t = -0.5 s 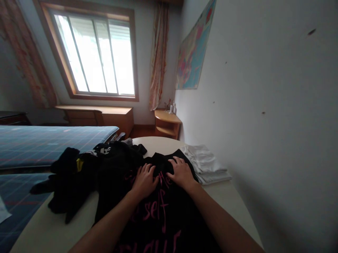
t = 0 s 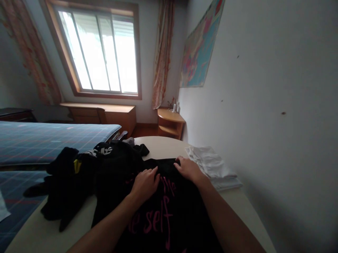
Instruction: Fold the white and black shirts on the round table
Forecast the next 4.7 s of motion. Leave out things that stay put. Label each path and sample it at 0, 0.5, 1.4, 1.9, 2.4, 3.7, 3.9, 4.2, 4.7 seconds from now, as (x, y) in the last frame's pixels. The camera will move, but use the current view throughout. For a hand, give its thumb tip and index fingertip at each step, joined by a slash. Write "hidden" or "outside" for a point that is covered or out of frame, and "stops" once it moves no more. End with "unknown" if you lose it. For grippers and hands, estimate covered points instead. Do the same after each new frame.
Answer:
black T-shirt with pink lettering: (153, 218) (153, 218) (155, 215) (155, 218) (156, 218) (154, 211) (151, 213) stops
left hand: (158, 174)/(157, 169) (159, 172)/(158, 173) (140, 161)/(142, 158) (139, 165)/(142, 157) (135, 168)/(146, 156) (133, 141)/(129, 133) (144, 156)/(141, 142) (147, 163)/(144, 154) (118, 154)/(112, 151)
right hand: (175, 163)/(177, 162) (174, 163)/(174, 160) (186, 144)/(184, 143) (182, 165)/(182, 165) (201, 163)/(195, 162) (182, 152)/(182, 135) (177, 165)/(175, 154) (182, 184)/(177, 163) (186, 167)/(184, 158)

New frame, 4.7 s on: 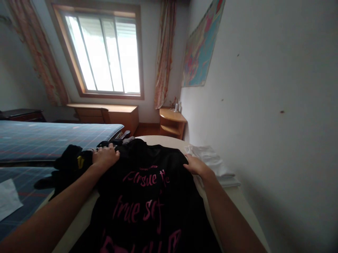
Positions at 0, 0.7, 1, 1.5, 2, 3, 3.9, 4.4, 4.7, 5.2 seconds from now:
black T-shirt with pink lettering: (148, 209) (146, 205) (146, 206) (148, 205) (146, 203) (145, 203) (145, 201) (145, 200) (146, 201) (145, 203)
left hand: (118, 152)/(113, 149) (116, 146)/(111, 138) (149, 169)/(150, 160) (167, 162)/(170, 159) (163, 163)/(164, 157) (159, 165)/(162, 161) (163, 170)/(164, 162) (163, 169)/(165, 161) (162, 168)/(163, 161) (157, 165)/(159, 158)
right hand: (184, 166)/(183, 156) (180, 158)/(178, 149) (175, 171)/(177, 161) (188, 181)/(182, 178) (183, 182)/(180, 180) (195, 181)/(187, 175) (177, 149)/(174, 146) (182, 144)/(180, 144) (173, 151)/(176, 150) (172, 160)/(175, 157)

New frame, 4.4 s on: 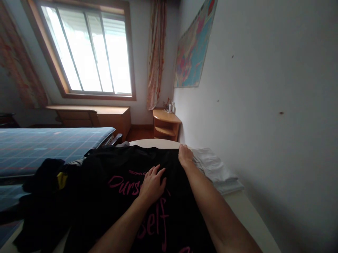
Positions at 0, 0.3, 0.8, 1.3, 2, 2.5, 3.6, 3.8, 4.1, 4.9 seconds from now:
black T-shirt with pink lettering: (145, 216) (146, 218) (145, 221) (145, 224) (145, 226) (143, 226) (131, 226) (130, 223) (132, 224) (142, 215)
left hand: (164, 178)/(165, 169) (162, 177)/(162, 168) (156, 173)/(157, 165) (174, 190)/(176, 176) (173, 178)/(176, 172) (171, 180)/(172, 175) (149, 171)/(154, 164) (151, 172)/(153, 165) (160, 174)/(166, 167) (171, 165)/(174, 165)
right hand: (181, 148)/(179, 148) (172, 156)/(175, 155) (173, 167)/(175, 162) (200, 193)/(207, 200) (181, 202)/(181, 204) (207, 233)/(209, 226) (175, 231)/(170, 226) (175, 205)/(177, 205) (173, 212)/(178, 211) (189, 205)/(188, 205)

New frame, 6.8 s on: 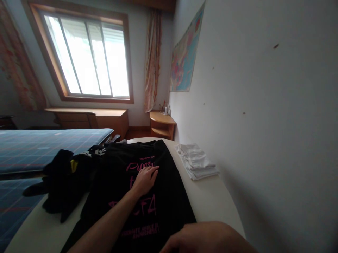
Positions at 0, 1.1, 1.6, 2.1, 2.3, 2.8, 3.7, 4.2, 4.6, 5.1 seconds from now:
black T-shirt with pink lettering: (140, 197) (136, 189) (135, 188) (137, 191) (137, 191) (139, 192) (146, 195) (144, 191) stops
left hand: (156, 171)/(159, 168) (156, 176)/(161, 169) (154, 175)/(157, 168) (155, 175)/(157, 167) (160, 180)/(165, 174) (195, 228)/(199, 227) (172, 222)/(178, 213) (161, 211)/(171, 198) (154, 201)/(162, 185) (156, 205)/(164, 184)
right hand: outside (151, 152)/(152, 150) (150, 147)/(153, 143) (169, 157)/(168, 154) (170, 161)/(172, 161) (169, 161)/(167, 158) (175, 162)/(171, 158) (156, 156)/(155, 151) (158, 150)/(156, 149) (154, 151)/(156, 149)

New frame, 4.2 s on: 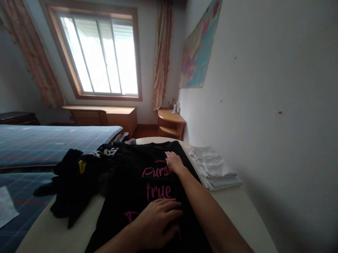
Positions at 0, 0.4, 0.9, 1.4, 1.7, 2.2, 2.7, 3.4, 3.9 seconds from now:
left hand: (175, 229)/(186, 214) (166, 214)/(174, 195) (168, 220)/(177, 194) (173, 229)/(179, 199) (173, 230)/(179, 199) (176, 226)/(179, 198) (171, 213)/(176, 203) (124, 169)/(132, 160) (129, 162)/(130, 165)
right hand: (166, 159)/(165, 153) (169, 152)/(166, 151) (164, 154)/(165, 151) (169, 153)/(171, 149) (164, 151)/(164, 147) (156, 152)/(156, 150) (157, 152)/(158, 148) (156, 161)/(154, 161) (144, 173)/(146, 168)

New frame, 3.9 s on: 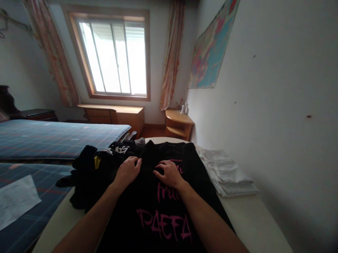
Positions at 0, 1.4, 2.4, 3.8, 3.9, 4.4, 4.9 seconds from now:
left hand: (140, 161)/(141, 164) (137, 164)/(138, 160) (143, 159)/(142, 156) (145, 138)/(143, 138) (146, 140)/(143, 139) (147, 144)/(150, 141) (159, 146)/(165, 137)
right hand: (154, 172)/(156, 168) (162, 163)/(164, 154) (170, 165)/(166, 163) (163, 165)/(163, 158) (162, 166)/(163, 159) (161, 166)/(163, 158) (163, 163)/(164, 155)

